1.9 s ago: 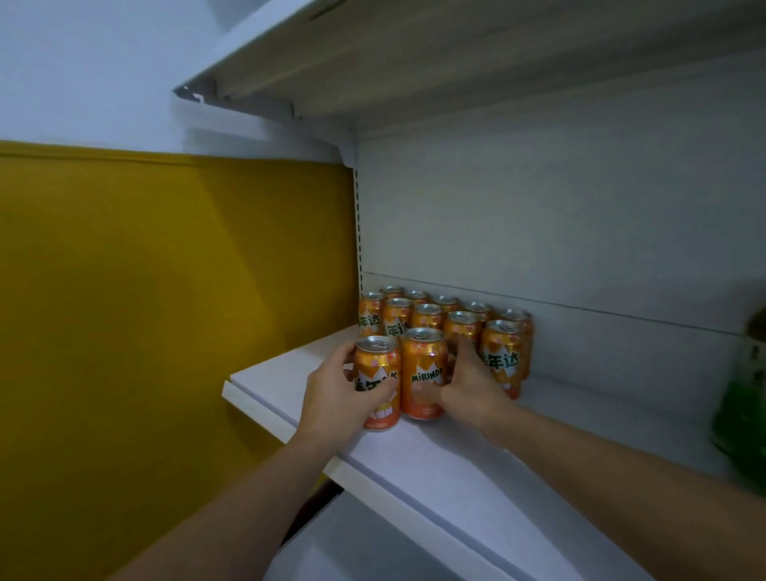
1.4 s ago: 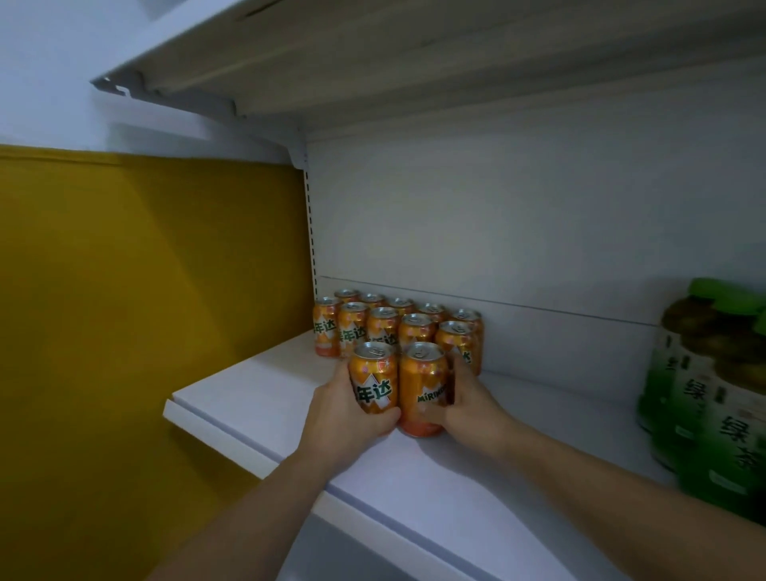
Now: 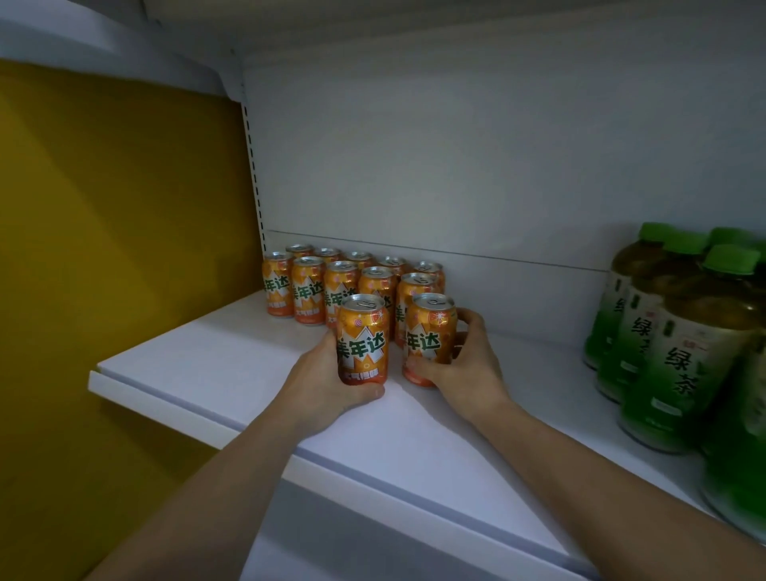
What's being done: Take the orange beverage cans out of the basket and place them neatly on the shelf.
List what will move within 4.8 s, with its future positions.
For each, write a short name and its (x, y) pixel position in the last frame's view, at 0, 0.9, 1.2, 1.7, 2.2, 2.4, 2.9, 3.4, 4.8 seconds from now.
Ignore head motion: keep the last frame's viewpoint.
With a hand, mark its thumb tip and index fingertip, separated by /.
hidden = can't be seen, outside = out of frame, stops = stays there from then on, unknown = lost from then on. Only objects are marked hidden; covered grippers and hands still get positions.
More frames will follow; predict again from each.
orange Mirinda can: (430, 339) (461, 308) (463, 303) (465, 282) stops
orange Mirinda can: (361, 339) (363, 337) (367, 337) (383, 341) (428, 339) (456, 334) (468, 320) (461, 319) hidden
left hand: (385, 391)/(362, 329) (387, 379)/(355, 348) (389, 378)/(359, 343) (398, 387)/(369, 346) (399, 386)/(373, 346) (397, 386)/(370, 354) (398, 387)/(371, 355) (396, 382)/(371, 360) outside
right hand: (406, 357)/(449, 306) (442, 332)/(474, 301) (441, 326)/(480, 297) (427, 329)/(440, 315) (404, 369)/(436, 299) (432, 358)/(462, 297) (445, 348)/(480, 301) (440, 348)/(474, 297) outside

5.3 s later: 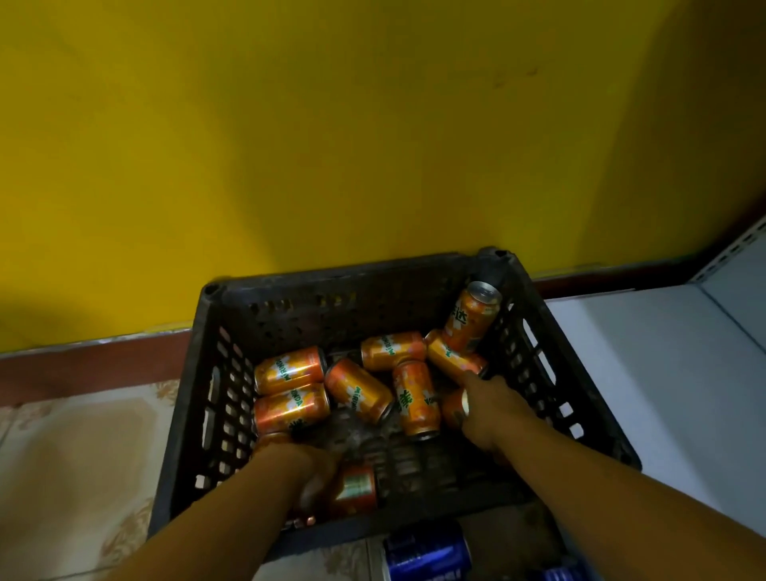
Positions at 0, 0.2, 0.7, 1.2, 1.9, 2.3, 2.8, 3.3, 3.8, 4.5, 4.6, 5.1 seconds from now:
orange Mirinda can: (457, 407) (460, 394) (589, 106) hidden hidden hidden hidden outside outside stops
orange Mirinda can: (369, 421) (391, 379) (469, 221) hidden hidden hidden outside outside hidden outside outside outside
right hand: (465, 425)/(462, 370) (466, 416)/(466, 360) (587, 113)/(629, 28) unknown

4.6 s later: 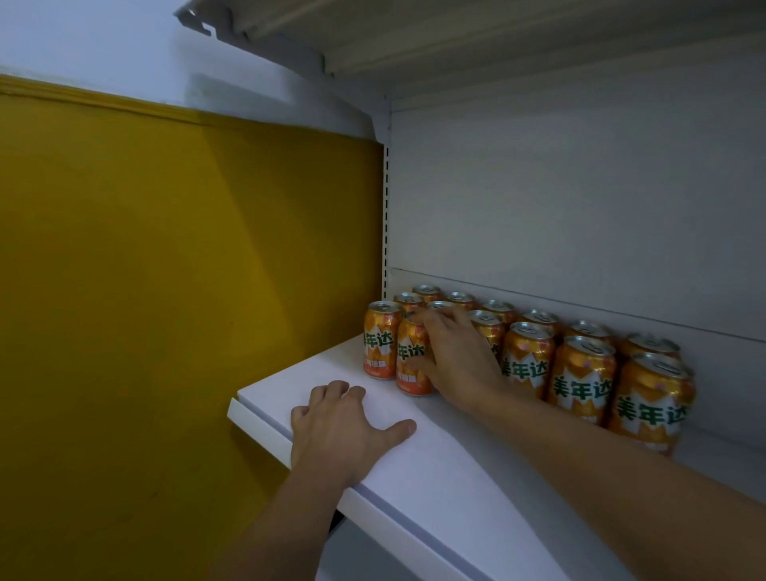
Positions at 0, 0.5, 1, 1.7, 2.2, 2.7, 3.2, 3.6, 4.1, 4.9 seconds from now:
orange Mirinda can: outside outside outside outside outside outside (94, 556) (383, 375) (458, 395) (451, 387)
orange Mirinda can: hidden hidden hidden outside outside outside outside (316, 395) (400, 397) (393, 386)
left hand: (410, 415)/(361, 381) (400, 404)/(366, 386) (316, 485)/(311, 437) outside outside outside outside (343, 388)/(319, 342) (416, 394)/(379, 346) (424, 400)/(374, 366)
right hand: (407, 354)/(412, 306) (405, 376)/(423, 309) (305, 508)/(310, 405) outside outside outside (68, 554)/(135, 487) (352, 348)/(378, 331) (436, 376)/(449, 337) (430, 368)/(453, 333)

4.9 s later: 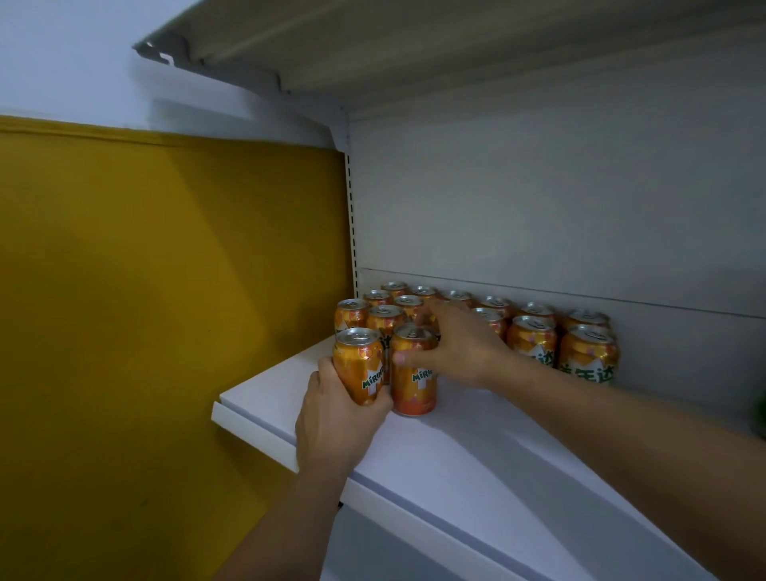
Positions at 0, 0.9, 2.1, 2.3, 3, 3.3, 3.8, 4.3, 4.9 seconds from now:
orange Mirinda can: (413, 369) (415, 367) (421, 353) stops
orange Mirinda can: (359, 370) (360, 371) (362, 370) (376, 372) (442, 382) (453, 379) (478, 369) (468, 366) (464, 365)
left hand: (392, 383)/(346, 358) (392, 384)/(343, 360) (392, 383)/(344, 359) (404, 392)/(356, 359) (429, 434)/(394, 391) (428, 432)/(394, 403) (422, 424)/(394, 407) (421, 421)/(393, 407) (394, 396)/(386, 408)
right hand: (394, 354)/(414, 322) (390, 351)/(406, 319) (427, 359)/(417, 311) (420, 348)/(423, 301) (405, 350)/(424, 328) (442, 370)/(424, 330) (454, 359)/(458, 320) (444, 357)/(454, 323) (465, 381)/(474, 332)

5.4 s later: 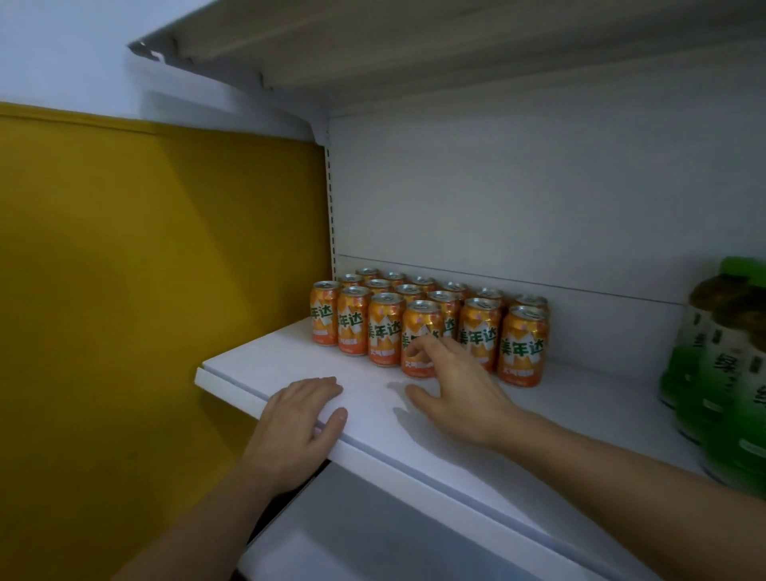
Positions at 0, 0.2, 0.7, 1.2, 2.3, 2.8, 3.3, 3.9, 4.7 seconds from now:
orange Mirinda can: hidden hidden outside outside outside (161, 531) (385, 347) (472, 362) (464, 353)
orange Mirinda can: hidden hidden outside outside outside outside (317, 373) (403, 370) (397, 365)
left hand: (341, 406)/(343, 390) (269, 421)/(266, 409) outside outside outside outside/(79, 563) (339, 356)/(324, 359) (421, 345)/(424, 335) (433, 413)/(395, 352)
right hand: (404, 382)/(405, 344) (356, 398)/(318, 388) (162, 559)/outside outside outside (133, 526)/(167, 485) (362, 321)/(365, 294) (453, 347)/(470, 316) (446, 374)/(492, 312)

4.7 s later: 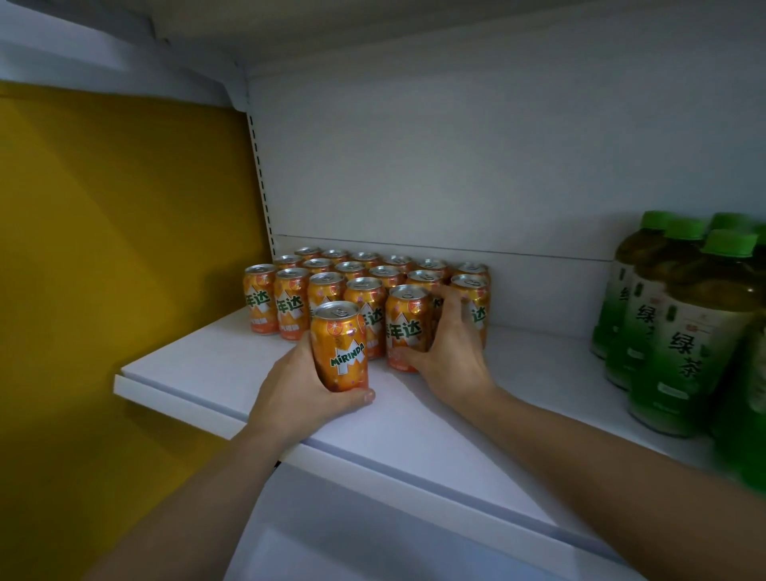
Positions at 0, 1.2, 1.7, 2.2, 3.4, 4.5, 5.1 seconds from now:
orange Mirinda can: (408, 328) (408, 299) (408, 299) (408, 299) (408, 299) hidden hidden
orange Mirinda can: (339, 349) (373, 356) (390, 354) (453, 340) (454, 333) hidden hidden
left hand: (379, 393)/(336, 335) (392, 410)/(364, 351) (388, 412)/(364, 378) (385, 410)/(363, 371) (381, 402)/(363, 375) outside outside
right hand: (392, 351)/(434, 284) (358, 367)/(383, 297) (369, 382)/(392, 299) (434, 359)/(456, 292) (434, 353)/(494, 277) outside/(96, 548) outside

